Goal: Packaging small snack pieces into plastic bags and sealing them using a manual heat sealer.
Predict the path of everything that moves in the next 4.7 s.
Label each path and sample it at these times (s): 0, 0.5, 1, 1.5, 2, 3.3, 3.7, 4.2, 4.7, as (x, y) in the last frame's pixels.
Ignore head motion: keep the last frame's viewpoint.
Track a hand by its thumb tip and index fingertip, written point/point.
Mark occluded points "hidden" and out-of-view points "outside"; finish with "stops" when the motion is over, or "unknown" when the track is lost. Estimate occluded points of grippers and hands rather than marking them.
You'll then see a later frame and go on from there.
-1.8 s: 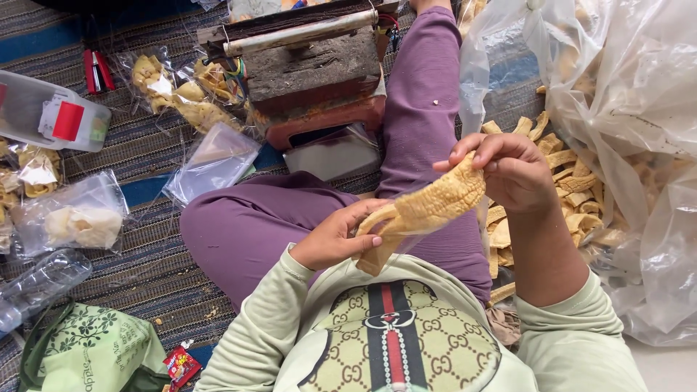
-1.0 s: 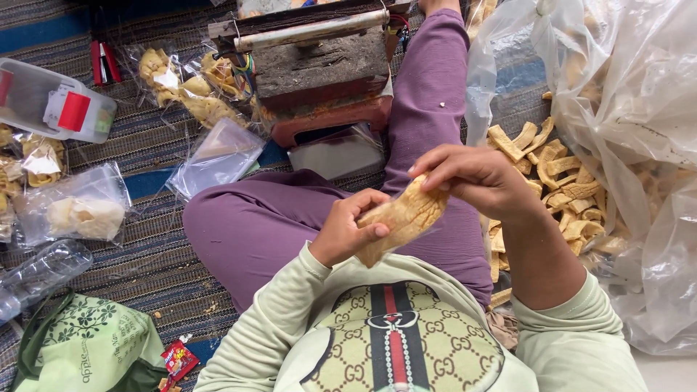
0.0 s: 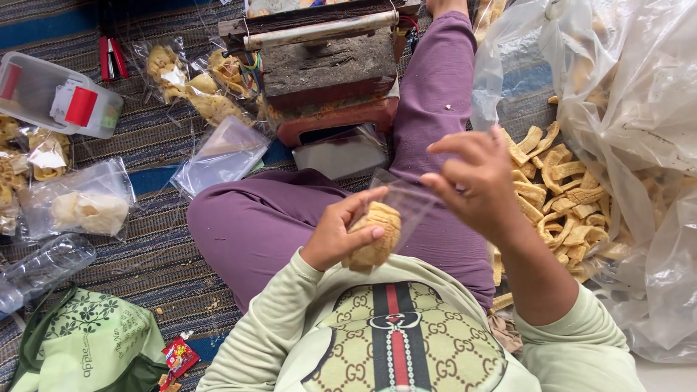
small clear plastic bag: (381, 226) (373, 210) (366, 197) (359, 181) (348, 111) (322, 193) (315, 223) outside hidden
left hand: (386, 241)/(388, 196) (364, 223)/(368, 168) (345, 179)/(347, 182) (332, 173)/(335, 157) (310, 71)/(311, 74) (267, 160)/(276, 161) (291, 209)/(303, 193) (345, 168)/(338, 157) (322, 175)/(312, 170)
right hand: (421, 176)/(455, 191) (403, 193)/(401, 191) (395, 188)/(396, 191) (395, 176)/(394, 173) (370, 55)/(368, 50) (414, 149)/(402, 158) (340, 249)/(333, 214) (449, 134)/(444, 102) (512, 235)/(544, 222)

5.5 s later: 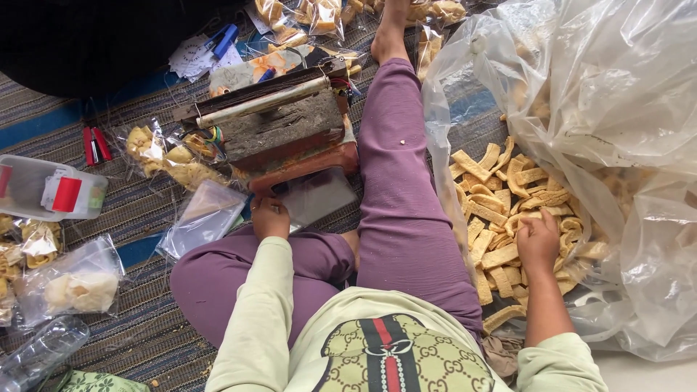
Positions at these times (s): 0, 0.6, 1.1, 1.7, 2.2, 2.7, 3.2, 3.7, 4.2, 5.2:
small clear plastic bag: hidden (409, 270) (403, 271) (403, 271) (411, 274) (385, 261) (269, 247) (261, 250) (245, 256) (341, 240)
handful of yellow crackers: (527, 220) (513, 206) (519, 207) (524, 175) (500, 176) (494, 175) (477, 205) (484, 202) (491, 207) (365, 196)
left hand: (280, 205)/(279, 205) (406, 270)/(412, 260) (480, 343)/(497, 294) (378, 253)/(379, 215) (371, 261)/(365, 250) (337, 255)/(331, 232) (240, 236)/(248, 223) (254, 247)/(251, 227) (218, 239)/(219, 245) (344, 227)/(348, 203)
right hand: (527, 230)/(523, 220) (504, 218)/(520, 204) (515, 219)/(527, 198) (525, 195)/(531, 170) (486, 186)/(503, 167) (493, 185)/(497, 177) (472, 229)/(484, 189) (475, 216)/(494, 190) (491, 219)/(497, 199) (368, 206)/(368, 180)

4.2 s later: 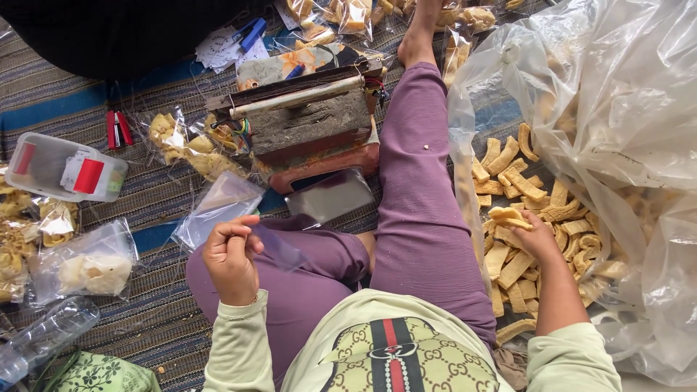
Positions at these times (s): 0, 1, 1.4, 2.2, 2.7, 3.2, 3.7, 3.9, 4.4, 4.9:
small clear plastic bag: (274, 247) (369, 239) (366, 249) (363, 236) (349, 255) (356, 247) (336, 230) (345, 236) (362, 240) (354, 244)
handful of yellow crackers: (509, 219) (391, 198) (380, 203) (381, 192) (370, 214) (374, 194) (352, 204) (359, 208) (373, 213) (374, 205)
left hand: (243, 229)/(244, 235) (366, 227)/(371, 204) (365, 215)/(365, 209) (362, 221)/(360, 202) (359, 232)/(367, 201) (369, 227)/(374, 192) (333, 214)/(342, 173) (345, 221)/(354, 180) (368, 253)/(374, 213) (372, 249)/(370, 202)
right hand: (508, 230)/(515, 211) (393, 208)/(395, 183) (387, 221)/(380, 191) (389, 204)/(386, 197) (389, 225)/(371, 232) (372, 211)/(370, 176) (394, 209)/(377, 204) (375, 222)/(350, 218) (382, 206)/(385, 172) (412, 183)/(401, 179)

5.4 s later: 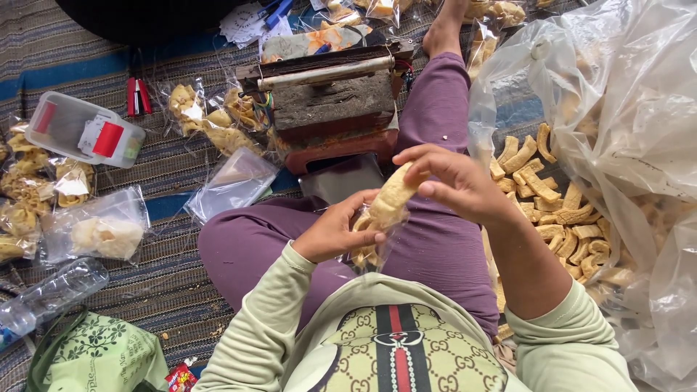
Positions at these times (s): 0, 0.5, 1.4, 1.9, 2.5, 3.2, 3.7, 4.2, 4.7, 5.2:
small clear plastic bag: (374, 234) (374, 258) (382, 249) (389, 226) (373, 260) (361, 236) (363, 239) (403, 223) (392, 233) (380, 224)
handful of yellow crackers: (389, 203) (373, 238) (383, 242) hidden hidden hidden hidden hidden hidden hidden
small yellow cracker piece: hidden hidden hidden hidden hidden (523, 201) (525, 206) (468, 190) hidden hidden
left hand: (387, 242)/(387, 194) (372, 231)/(382, 235) (390, 250)/(398, 213) (394, 214)/(401, 177) (372, 259)/(387, 231) (363, 242)/(366, 204) (366, 246)/(369, 206) (403, 254)/(403, 196) (393, 272)/(403, 217) (388, 259)/(385, 196)
right hand: (422, 190)/(406, 185) (375, 227)/(369, 221) (400, 218)/(404, 223) (407, 202)/(406, 185) (533, 167)/(531, 178) (522, 209)/(525, 203) (521, 214)/(529, 215) (461, 202)/(467, 176) (437, 240)/(433, 235) (419, 213)/(413, 210)

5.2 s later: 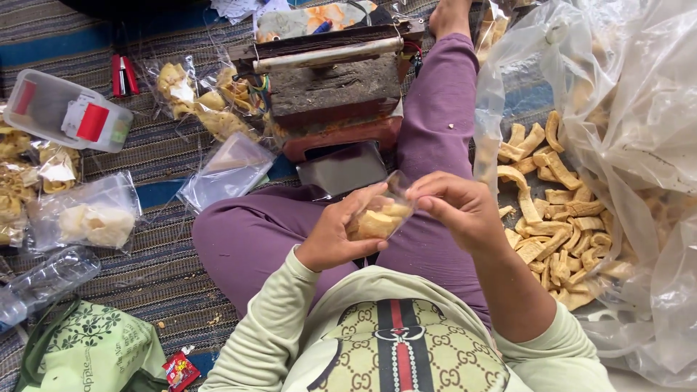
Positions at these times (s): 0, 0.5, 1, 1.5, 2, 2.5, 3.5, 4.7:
small clear plastic bag: (381, 215) (382, 216) (361, 205) (356, 130) (352, 124) (348, 140) (349, 231) hidden
left hand: (389, 250)/(386, 185) (361, 213)/(364, 211) (330, 190)/(337, 177) (322, 95)/(327, 99) (310, 76)/(311, 79) (336, 109)/(337, 109) (354, 231)/(344, 201) (339, 179)/(312, 157)
right hand: (422, 203)/(415, 201) (408, 228)/(409, 221) (401, 199)/(400, 197) (385, 76)/(382, 72) (376, 65)/(378, 67) (370, 92)/(376, 70) (366, 240)/(364, 240) (482, 334)/(491, 338)

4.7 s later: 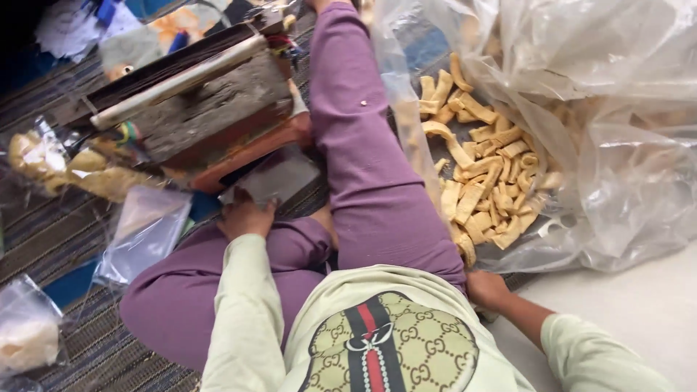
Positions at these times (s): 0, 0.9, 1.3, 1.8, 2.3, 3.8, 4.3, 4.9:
small clear plastic bag: hidden hidden hidden (289, 182) (303, 216) (285, 256) (276, 252) (287, 257)
handful of yellow crackers: hidden (485, 179) (482, 166) (465, 152) (484, 152) (293, 223) (304, 235) (291, 232)
left hand: (274, 203)/(238, 190) (231, 209)/(228, 207) (316, 195)/(312, 174) (284, 186)/(303, 182) (328, 239)/(330, 232) (282, 250)/(278, 214) (287, 244)/(287, 209) (277, 247)/(270, 196)
right hand: (462, 290)/(471, 291) (472, 192)/(499, 153) (467, 173)/(479, 167) (464, 172)/(474, 162) (484, 136)/(484, 126) (288, 233)/(271, 191) (295, 249)/(283, 214) (273, 249)/(266, 220)

